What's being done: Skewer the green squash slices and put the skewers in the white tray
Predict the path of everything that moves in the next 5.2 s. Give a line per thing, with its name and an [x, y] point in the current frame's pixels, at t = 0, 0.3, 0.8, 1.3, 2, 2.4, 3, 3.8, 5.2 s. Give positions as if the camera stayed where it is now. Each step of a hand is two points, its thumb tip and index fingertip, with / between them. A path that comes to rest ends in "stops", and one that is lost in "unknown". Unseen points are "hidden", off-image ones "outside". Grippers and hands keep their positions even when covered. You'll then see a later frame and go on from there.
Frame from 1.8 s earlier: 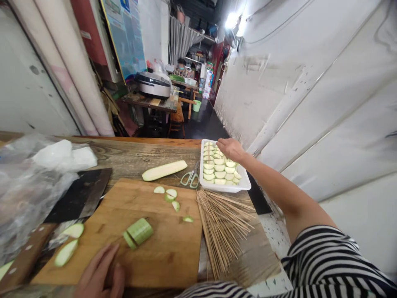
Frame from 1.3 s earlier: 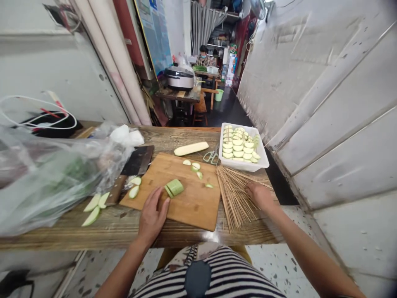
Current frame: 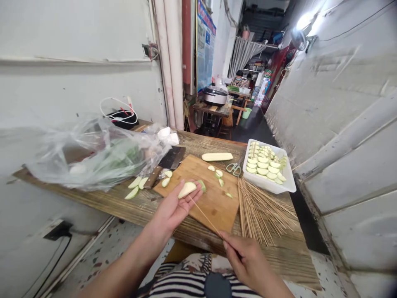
bamboo skewer: [211, 223] [212, 223] [213, 221] [220, 210] [234, 221] [234, 220] [234, 221] [236, 221] [239, 230]
half-moon green squash slice: [187, 190] [188, 189] [190, 188] [200, 176] [214, 177] [213, 177] [214, 178] [218, 179] [222, 187]
left hand: [185, 183]/[190, 180] [186, 182]/[190, 179] [188, 182]/[192, 179] [198, 171]/[203, 168] [213, 171]/[218, 169] [213, 171]/[218, 169] [213, 171]/[219, 169] [219, 173]/[223, 170] [223, 181]/[230, 177]
right hand: [227, 246]/[213, 234] [228, 247]/[214, 232] [226, 242]/[213, 228] [219, 220]/[214, 203] [226, 203]/[215, 196] [226, 203]/[215, 194] [226, 203]/[215, 194] [228, 201]/[218, 198] [228, 201]/[225, 207]

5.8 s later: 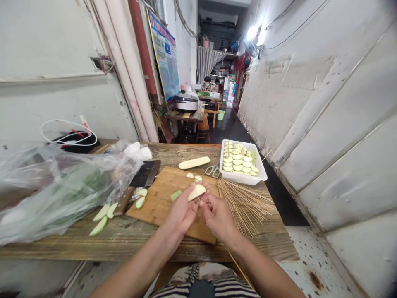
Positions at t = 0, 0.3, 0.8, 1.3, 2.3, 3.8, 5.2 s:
bamboo skewer: [217, 231] [217, 230] [218, 229] [218, 231] [220, 213] [215, 222] [211, 222]
half-moon green squash slice: [197, 192] [197, 192] [194, 190] [195, 189] [200, 183] [204, 207] [209, 214]
left hand: [197, 185]/[203, 181] [197, 186]/[203, 182] [194, 183]/[200, 179] [195, 184]/[200, 180] [188, 184]/[193, 176] [203, 197]/[209, 196] [177, 205]/[176, 190]
right hand: [203, 204]/[203, 211] [203, 203]/[203, 210] [203, 204]/[202, 214] [205, 208]/[199, 217] [220, 210]/[217, 217] [212, 221]/[208, 231] [213, 222]/[208, 230]

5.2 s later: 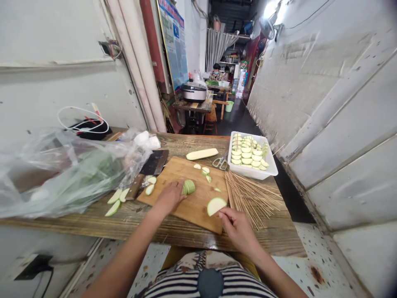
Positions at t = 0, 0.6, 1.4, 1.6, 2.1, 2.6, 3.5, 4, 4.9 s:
bamboo skewer: [219, 214] [219, 214] [207, 220] [207, 221] [208, 224] [209, 223] stops
half-moon green squash slice: [216, 206] [216, 207] [205, 215] [205, 217] [205, 220] [206, 219] stops
half-moon green squash slice: [185, 189] [182, 189] [175, 182] [177, 183] [178, 184] [180, 184] [183, 184] [184, 185] [175, 179]
left hand: [184, 195]/[183, 180] [185, 194]/[184, 182] [170, 180]/[179, 175] [172, 179]/[181, 177] [175, 180]/[181, 177] [178, 179]/[182, 175] [181, 179]/[185, 173] [182, 180]/[188, 177] [173, 178]/[176, 173]
right hand: [220, 214]/[216, 221] [219, 214]/[215, 222] [209, 222]/[205, 234] [209, 224]/[204, 235] [210, 226]/[206, 239] [211, 226]/[207, 238] [211, 224]/[210, 238] [211, 226]/[208, 237] [214, 226]/[210, 238]

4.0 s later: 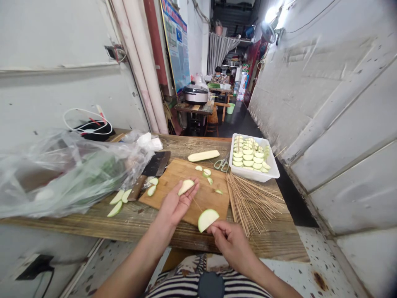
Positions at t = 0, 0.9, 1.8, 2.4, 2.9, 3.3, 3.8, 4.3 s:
half-moon green squash slice: [186, 187] [177, 181] [182, 182] [183, 182] stops
left hand: [184, 182]/[190, 179] [175, 180]/[178, 175] [180, 180]/[182, 175] [181, 181]/[183, 175] [181, 180]/[183, 176] [180, 180]/[182, 177] [179, 180]/[179, 177] [183, 179]/[182, 176]

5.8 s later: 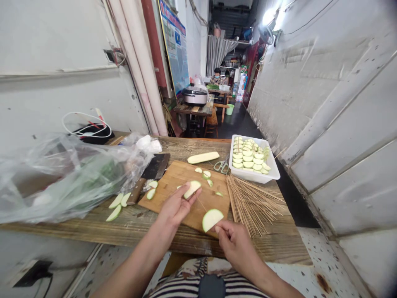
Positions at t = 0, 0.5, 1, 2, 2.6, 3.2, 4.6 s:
half-moon green squash slice: [212, 219] [210, 220] [209, 221] [207, 221] [209, 218] [209, 210] [205, 220]
half-moon green squash slice: [192, 189] [188, 188] [187, 190] [188, 188] [195, 192] [205, 196] [196, 208]
left hand: [189, 186]/[188, 183] [180, 175]/[191, 175] [185, 178]/[192, 178] [185, 181]/[190, 180] [196, 185]/[198, 184] [204, 189]/[209, 187] [178, 181]/[185, 177]
right hand: [217, 228]/[214, 241] [213, 226]/[207, 238] [212, 228]/[207, 240] [211, 228]/[206, 240] [213, 226]/[207, 238] [213, 219]/[207, 228] [211, 228]/[207, 240]

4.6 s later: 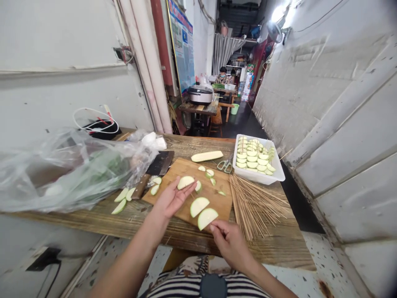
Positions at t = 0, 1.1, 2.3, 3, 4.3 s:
half-moon green squash slice: [185, 182] [187, 182] [194, 185] [193, 185] [201, 191]
left hand: [182, 178]/[189, 175] [185, 180]/[188, 178] [192, 183]/[195, 180] [191, 179]/[196, 175] [200, 185]/[204, 182]

